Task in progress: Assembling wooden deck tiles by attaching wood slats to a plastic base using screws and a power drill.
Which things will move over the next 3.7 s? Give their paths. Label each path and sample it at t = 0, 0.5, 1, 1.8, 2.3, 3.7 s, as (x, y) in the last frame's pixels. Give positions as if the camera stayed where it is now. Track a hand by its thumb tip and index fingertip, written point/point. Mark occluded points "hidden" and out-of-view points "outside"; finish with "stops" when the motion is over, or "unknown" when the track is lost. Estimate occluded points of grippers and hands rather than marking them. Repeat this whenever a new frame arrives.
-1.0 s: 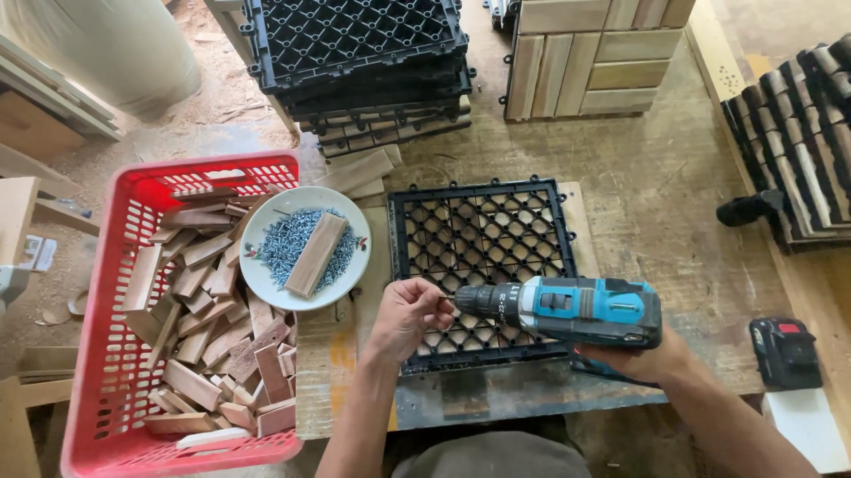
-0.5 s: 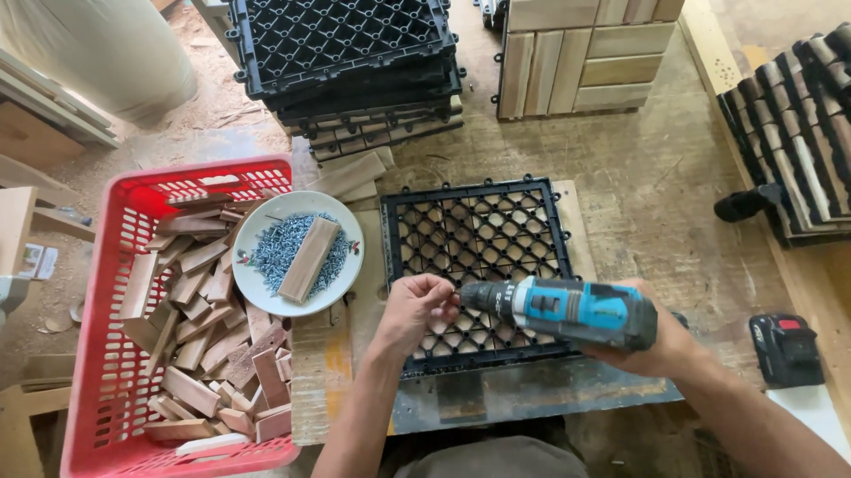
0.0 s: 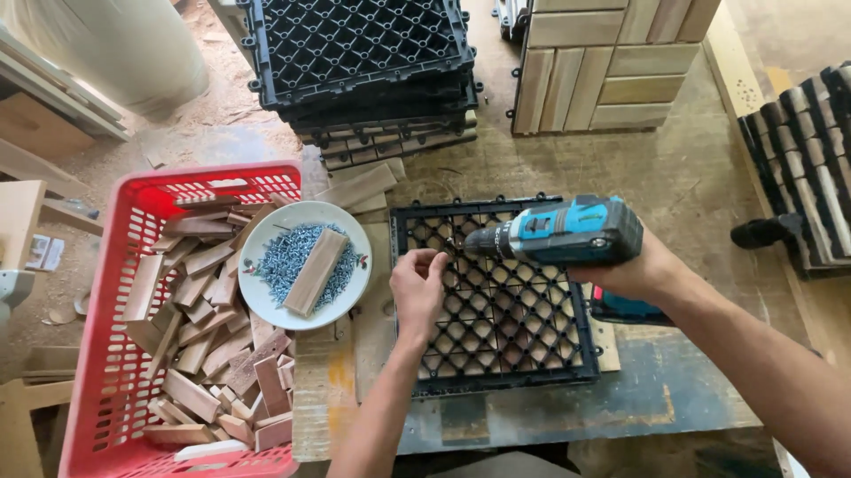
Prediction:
blue and black cordless drill: (569, 234) (540, 204) (527, 218) (585, 284) (586, 332) (559, 405)
small metal screw: hidden hidden hidden (452, 279) (453, 295) (452, 309)
left hand: (444, 254)/(437, 254) (446, 254)/(425, 239) (428, 275)/(412, 253) (433, 272)/(437, 266) (438, 280)/(448, 266) (443, 301)/(467, 296)
right hand: (561, 257)/(570, 252) (531, 237)/(540, 220) (524, 248)/(533, 234) (556, 319)/(571, 309) (564, 345)/(570, 333) (550, 388)/(548, 356)

